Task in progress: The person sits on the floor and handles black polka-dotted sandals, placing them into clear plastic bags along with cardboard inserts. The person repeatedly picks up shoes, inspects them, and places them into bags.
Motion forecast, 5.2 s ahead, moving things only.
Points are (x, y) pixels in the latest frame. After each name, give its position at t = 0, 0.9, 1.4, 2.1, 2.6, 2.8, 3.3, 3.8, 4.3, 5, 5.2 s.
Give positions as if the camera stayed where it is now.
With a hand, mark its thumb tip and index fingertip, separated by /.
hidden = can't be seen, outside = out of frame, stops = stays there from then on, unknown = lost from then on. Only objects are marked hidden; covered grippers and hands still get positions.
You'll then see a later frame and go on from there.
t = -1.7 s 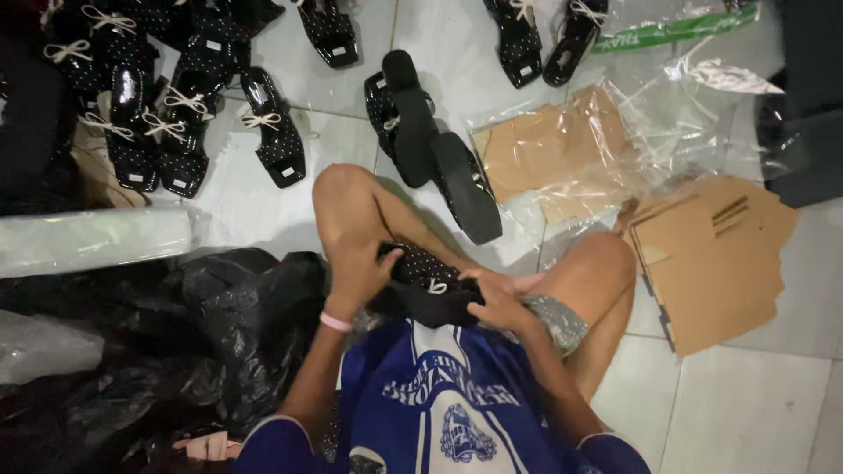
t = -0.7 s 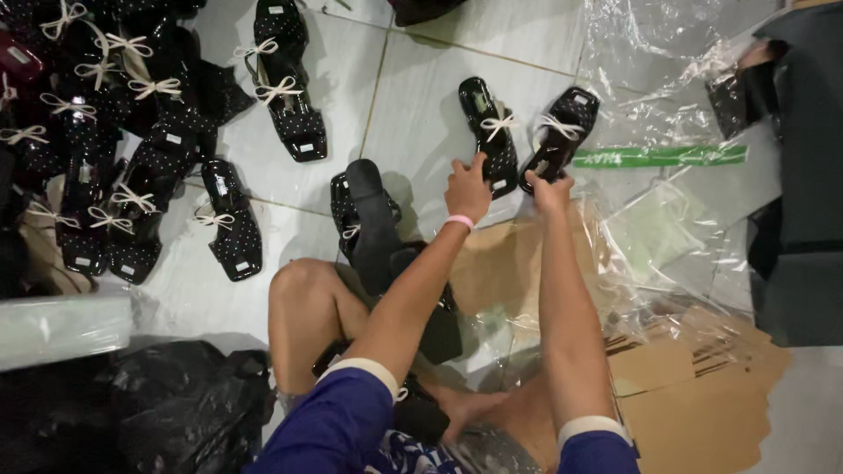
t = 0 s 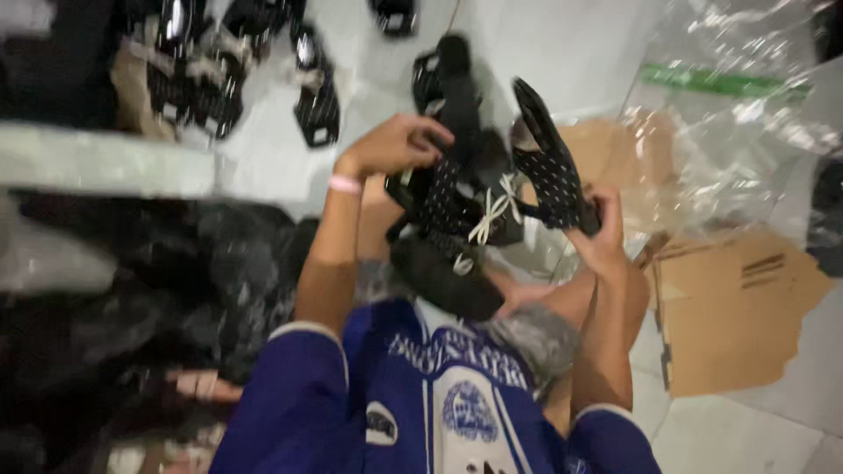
black polka-dot sandal: (448, 200) (449, 136) (463, 154) (427, 186) (456, 243) (456, 260) (480, 195) (494, 192) (496, 188) (509, 178) (505, 162)
black polka-dot sandal: (551, 161) (511, 173) (518, 169) (443, 201) (453, 283) (507, 292) (537, 234) (536, 236) (534, 217) (503, 217) (494, 213)
left hand: (429, 163)/(448, 142) (455, 225)/(432, 175) (467, 258)/(450, 197) (407, 198)/(424, 162) (476, 263)/(478, 237) (425, 197)/(462, 198) (484, 241)/(473, 186) (493, 214)/(476, 168) (494, 200)/(476, 151) (511, 238)/(485, 166) (506, 229)/(462, 164)
right hand: (564, 225)/(585, 199) (481, 242)/(526, 208) (467, 243)/(529, 198) (448, 280)/(468, 235) (504, 287)/(514, 218) (544, 282)/(552, 231) (531, 270)/(522, 248) (524, 285)/(533, 259) (539, 273)/(550, 249) (507, 272)/(537, 240) (502, 265)/(548, 233)

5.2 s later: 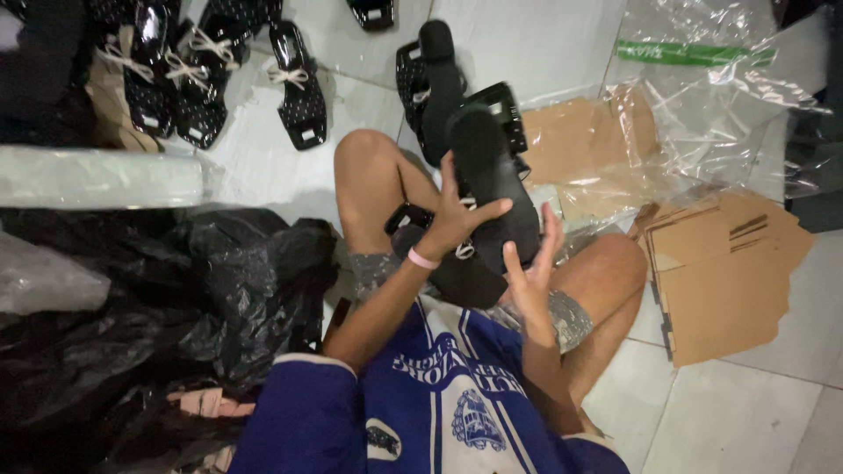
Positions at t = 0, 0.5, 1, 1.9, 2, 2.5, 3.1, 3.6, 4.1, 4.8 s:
black polka-dot sandal: (498, 138) (492, 126) (546, 131) (521, 118) (519, 121) (464, 141) (481, 161) (488, 165) (488, 166) (434, 150)
black polka-dot sandal: (494, 187) (484, 195) (517, 202) (505, 186) (504, 189) (531, 191) (539, 161) (548, 163) (546, 165) (446, 151)
left hand: (507, 203)/(457, 142) (448, 206)/(426, 101) (459, 172)/(470, 71) (480, 193)/(444, 71) (480, 194)/(438, 74) (437, 135)/(459, 95) (464, 146)/(460, 75) (464, 150)/(464, 78) (463, 137)/(465, 78) (387, 71)/(380, 65)
right hand: (506, 239)/(549, 202) (521, 235)/(596, 171) (573, 232)/(664, 171) (555, 237)/(598, 202) (552, 238)/(595, 211) (558, 237)/(543, 200) (551, 227)/(524, 213) (555, 228)/(531, 227) (553, 230)/(525, 223) (481, 186)/(480, 153)

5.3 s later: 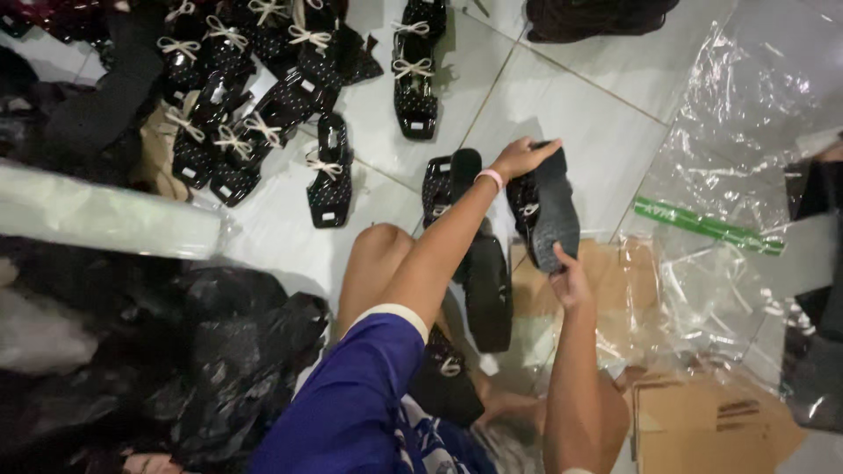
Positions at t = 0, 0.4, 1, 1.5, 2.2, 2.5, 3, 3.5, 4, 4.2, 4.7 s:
black polka-dot sandal: (415, 92) (413, 107) (411, 130) (386, 296) (415, 230) (393, 204) (408, 207) (422, 232) (430, 266) (433, 274) (429, 283)
black polka-dot sandal: (420, 26) (441, 91) (472, 186) (493, 250) (523, 253) (474, 254) (551, 247) (493, 230) (513, 249) (510, 254) (490, 265)
left hand: (563, 144)/(541, 155) (442, 88)/(425, 90) (417, 113)/(398, 106) (408, 294)/(414, 248) (375, 255)/(417, 242) (389, 212)/(429, 208) (384, 197)/(419, 210) (436, 263)/(428, 235) (443, 306)/(449, 280) (452, 309)/(453, 271) (439, 309)/(477, 290)
right hand: (553, 241)/(552, 233) (551, 242)/(563, 233) (573, 298)/(588, 291) (522, 284)/(527, 245) (536, 295)/(531, 273) (477, 279)/(491, 269) (557, 309)/(570, 292) (510, 313)/(518, 288) (508, 376)/(509, 365) (505, 379)/(504, 372) (479, 398)/(479, 388)

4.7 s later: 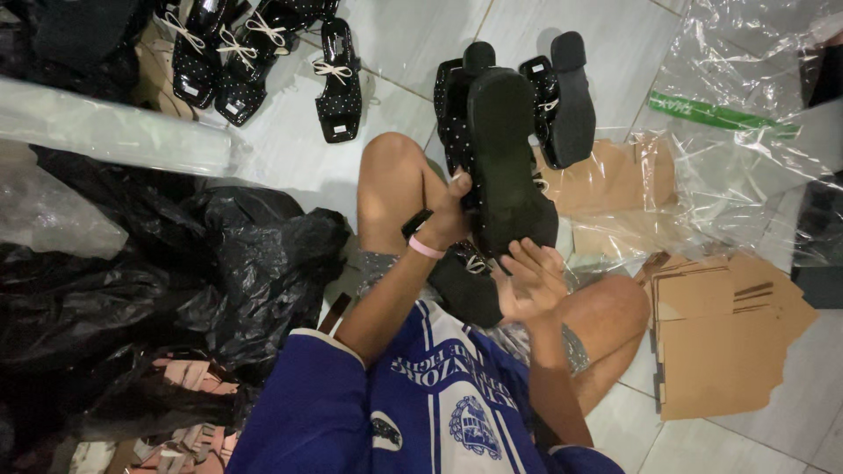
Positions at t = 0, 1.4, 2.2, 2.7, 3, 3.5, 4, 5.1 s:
black polka-dot sandal: (461, 142) (507, 195) (508, 173) (478, 158) (514, 147) (542, 159) (530, 164) (461, 155)
black polka-dot sandal: (508, 165) (608, 218) (550, 191) (521, 187) (507, 192) (512, 207) (508, 210) (476, 175)
left hand: (470, 177)/(505, 163) (509, 194)/(502, 155) (532, 234)/(507, 164) (500, 205)/(495, 162) (477, 191)/(482, 140) (497, 194)/(504, 93) (478, 205)/(482, 102) (461, 117)/(423, 71)
right hand: (511, 275)/(512, 258) (547, 245)/(611, 218) (501, 247)/(570, 198) (536, 264)/(545, 223) (516, 272)/(557, 229) (550, 261)/(607, 217) (547, 267)/(583, 225) (507, 221)/(509, 198)

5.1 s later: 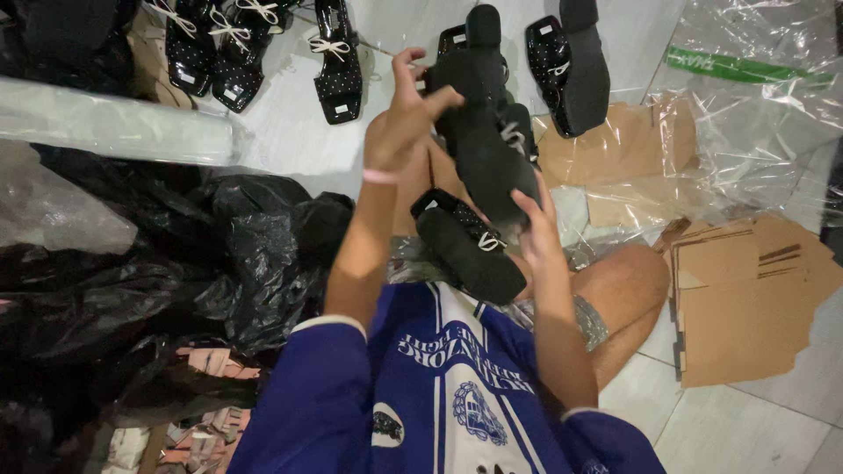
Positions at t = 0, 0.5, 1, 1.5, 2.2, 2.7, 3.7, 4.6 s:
black polka-dot sandal: (468, 125) (444, 103) (441, 98) (396, 51) stops
black polka-dot sandal: (485, 145) (447, 115) (429, 97) (386, 44) stops
stacked pair of black polka-dot sandals: (474, 39) (474, 39) (474, 39) (474, 39) (472, 52) (459, 41) (727, 325) (662, 382)
clear plastic bag: (619, 161) (619, 161) (619, 161) (619, 161) (619, 161) (619, 161) (619, 161) (658, 184)
brown cardboard insert: (616, 153) (616, 153) (616, 153) (616, 153) (616, 153) (616, 153) (616, 153) (655, 170)
left hand: (466, 83)/(423, 35) (431, 47)/(403, 46) (392, 36)/(380, 36) outside (466, 107)/(444, 102) (480, 95)/(461, 87) (635, 228)/(640, 189) (641, 246)/(647, 252)
right hand: (518, 192)/(520, 168) (464, 140)/(477, 127) (500, 156)/(511, 136) (614, 216)/(622, 209) (471, 91)/(490, 62) (473, 77)/(473, 34) (692, 343)/(697, 328) (768, 326)/(779, 320)

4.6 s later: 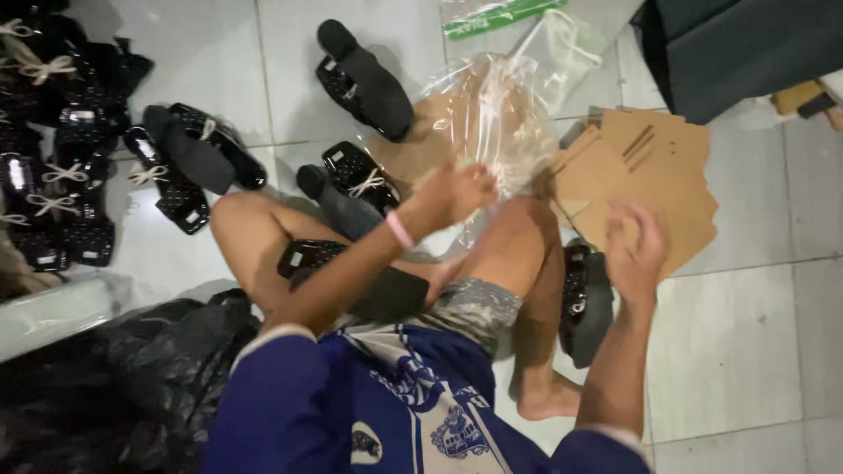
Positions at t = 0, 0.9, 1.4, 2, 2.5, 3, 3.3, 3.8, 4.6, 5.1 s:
clear plastic bag: (487, 138) (465, 167) (509, 196) (527, 212) (536, 201) (546, 174) (551, 160) (587, 178) (566, 146) (547, 138)
brown cardboard insert: (474, 129) (446, 142) (475, 161) (494, 169) (511, 149) (527, 97) (539, 88) (615, 98) (582, 71) (555, 72)
left hand: (478, 202)/(486, 206) (336, 283)/(307, 258) (496, 390)/(504, 374) (537, 423)/(556, 423) (548, 435)/(558, 433) (488, 372)/(498, 377) (468, 354)/(460, 358) (425, 151)/(414, 115) (524, 280)/(481, 162) (504, 317)/(517, 304)
right hand: (616, 217)/(621, 207) (526, 151)/(526, 133) (515, 146)/(522, 122) (588, 184)/(593, 173) (560, 187)/(560, 177) (546, 177)/(543, 168) (546, 166)/(554, 156) (595, 193)/(577, 180) (604, 183)/(602, 168) (580, 172)/(576, 162)

